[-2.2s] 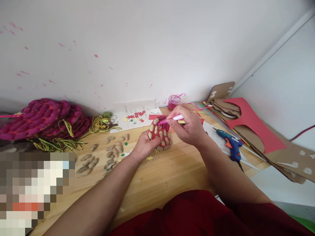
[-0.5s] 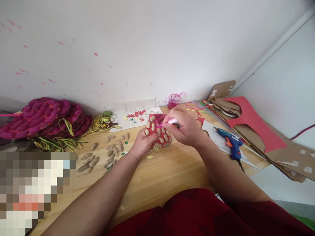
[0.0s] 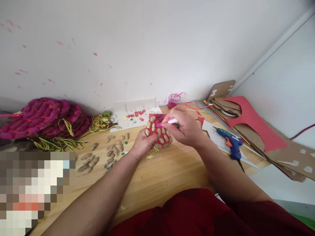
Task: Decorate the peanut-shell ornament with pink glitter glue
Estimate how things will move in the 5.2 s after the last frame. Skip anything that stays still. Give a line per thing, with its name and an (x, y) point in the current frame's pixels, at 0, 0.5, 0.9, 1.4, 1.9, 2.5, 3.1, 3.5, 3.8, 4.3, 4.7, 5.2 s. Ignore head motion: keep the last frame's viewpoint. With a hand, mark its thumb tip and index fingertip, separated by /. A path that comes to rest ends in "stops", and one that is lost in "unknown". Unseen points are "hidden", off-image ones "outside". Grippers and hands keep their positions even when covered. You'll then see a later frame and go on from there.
white and pink glue brush pen: (168, 123) (166, 123) (167, 123) (168, 120) (169, 118) (169, 119) (168, 119) (170, 117) (169, 117) (168, 119) (167, 119) (171, 116)
left hand: (161, 135)/(161, 131) (161, 133)/(159, 130) (161, 133)/(158, 129) (161, 133)/(158, 130) (161, 133)/(159, 129) (160, 133)/(159, 129) (159, 132)/(150, 134) (157, 132)/(147, 135) (155, 132)/(147, 135) stops
right hand: (163, 124)/(164, 126) (163, 125)/(164, 126) (163, 124)/(165, 125) (165, 120)/(166, 122) (166, 118)/(167, 120) (166, 118)/(167, 119) (166, 118)/(167, 119) (167, 117)/(167, 119) (166, 118)/(166, 120) (166, 118)/(166, 120) (165, 119)/(165, 121) (169, 115)/(170, 117)

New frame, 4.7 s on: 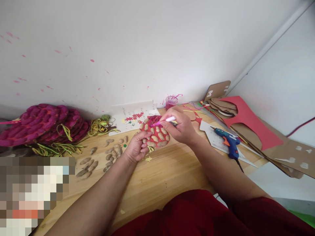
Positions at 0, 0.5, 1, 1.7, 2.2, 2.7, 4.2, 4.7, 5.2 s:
white and pink glue brush pen: (164, 121) (168, 118) (168, 117) (169, 116) (167, 117) (168, 119) (171, 116) (171, 116) (167, 121)
right hand: (162, 121)/(162, 123) (165, 117)/(167, 119) (167, 115)/(168, 117) (167, 115)/(168, 116) (166, 117)/(167, 119) (165, 118)/(166, 120) (169, 112)/(172, 115) (169, 113)/(172, 116) (164, 117)/(167, 121)

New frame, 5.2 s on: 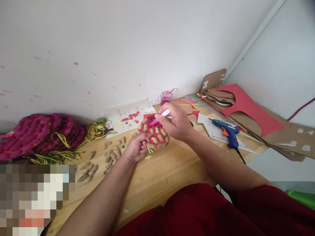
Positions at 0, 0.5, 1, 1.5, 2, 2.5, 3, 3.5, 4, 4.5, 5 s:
red peanut-shell ornament: (154, 134) (154, 132) (151, 128) (152, 128) (152, 127) stops
white and pink glue brush pen: (160, 117) (163, 114) (178, 97) (169, 92) (169, 91) (174, 88) (158, 117) (161, 113) (163, 113) (164, 111) (164, 114)
left hand: (152, 135)/(145, 137) (152, 136)/(145, 137) (153, 130)/(146, 134) (155, 131)/(149, 133) (155, 130)/(148, 134) (158, 131)/(155, 134) (158, 132)/(159, 130) (158, 132)/(160, 129) (157, 132)/(159, 126) stops
right hand: (157, 114)/(161, 117) (160, 112)/(163, 115) (178, 92)/(179, 96) (166, 90)/(168, 92) (165, 90)/(168, 92) (173, 82)/(175, 86) (156, 115)/(157, 116) (160, 110)/(161, 112) stops

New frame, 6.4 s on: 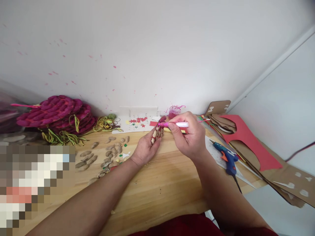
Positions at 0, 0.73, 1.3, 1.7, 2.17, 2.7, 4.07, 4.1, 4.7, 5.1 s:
white and pink glue brush pen: (174, 125) (174, 123) (176, 123) (176, 123) (176, 119) (175, 118) (173, 120) (174, 119) (172, 119) (184, 104)
left hand: (161, 138)/(162, 131) (161, 139)/(163, 130) (162, 139)/(164, 131) (163, 139)/(165, 134) (166, 142)/(166, 137) (166, 142)/(165, 136) (166, 140)/(162, 137) (166, 140)/(162, 137) (165, 139)/(161, 134) (164, 136)/(156, 138)
right hand: (171, 123)/(172, 126) (172, 122)/(173, 124) (173, 122)/(174, 124) (174, 122)/(174, 123) (176, 117)/(177, 119) (176, 116)/(176, 118) (172, 118)/(173, 120) (172, 117)/(173, 119) (172, 117)/(173, 119) (183, 101)/(184, 104)

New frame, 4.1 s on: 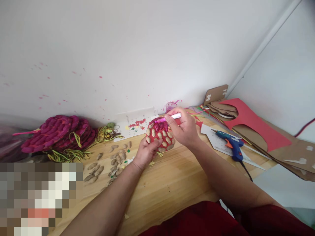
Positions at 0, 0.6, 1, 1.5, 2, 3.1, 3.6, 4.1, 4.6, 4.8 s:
white and pink glue brush pen: (168, 118) (168, 118) (179, 99) (174, 102) (181, 98) (161, 122) (164, 120) (162, 122) (163, 121) (160, 124)
left hand: (165, 140)/(162, 137) (164, 138)/(161, 134) (163, 136)/(157, 139) (162, 135)/(156, 138) (161, 135)/(155, 139) (162, 137)/(156, 139) (163, 139)/(160, 136) (163, 140)/(160, 134) stops
right hand: (167, 116)/(168, 118) (167, 116)/(168, 117) (177, 96)/(179, 98) (170, 101)/(173, 102) (178, 95)/(180, 98) (160, 121)/(161, 121) (161, 120)/(162, 120) (159, 121)/(160, 122) (161, 120)/(163, 120) (157, 122)/(159, 123)

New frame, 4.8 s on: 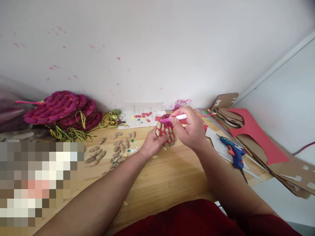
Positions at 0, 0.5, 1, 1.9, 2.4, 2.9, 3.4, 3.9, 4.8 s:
white and pink glue brush pen: (174, 119) (169, 113) (165, 114) (174, 112) (170, 121) (169, 124) (173, 121) (170, 122) (177, 115)
left hand: (170, 136)/(169, 128) (170, 136)/(169, 131) (170, 136)/(169, 133) (170, 134)/(168, 129) (169, 132)/(164, 133) (169, 133)/(164, 132) (168, 131)/(162, 131) stops
right hand: (172, 116)/(173, 118) (165, 113)/(167, 115) (161, 113)/(163, 114) (171, 111)/(173, 112) (167, 120)/(167, 121) (165, 124)/(165, 125) (169, 121)/(169, 122) (167, 123)/(166, 124) (176, 114)/(176, 115)

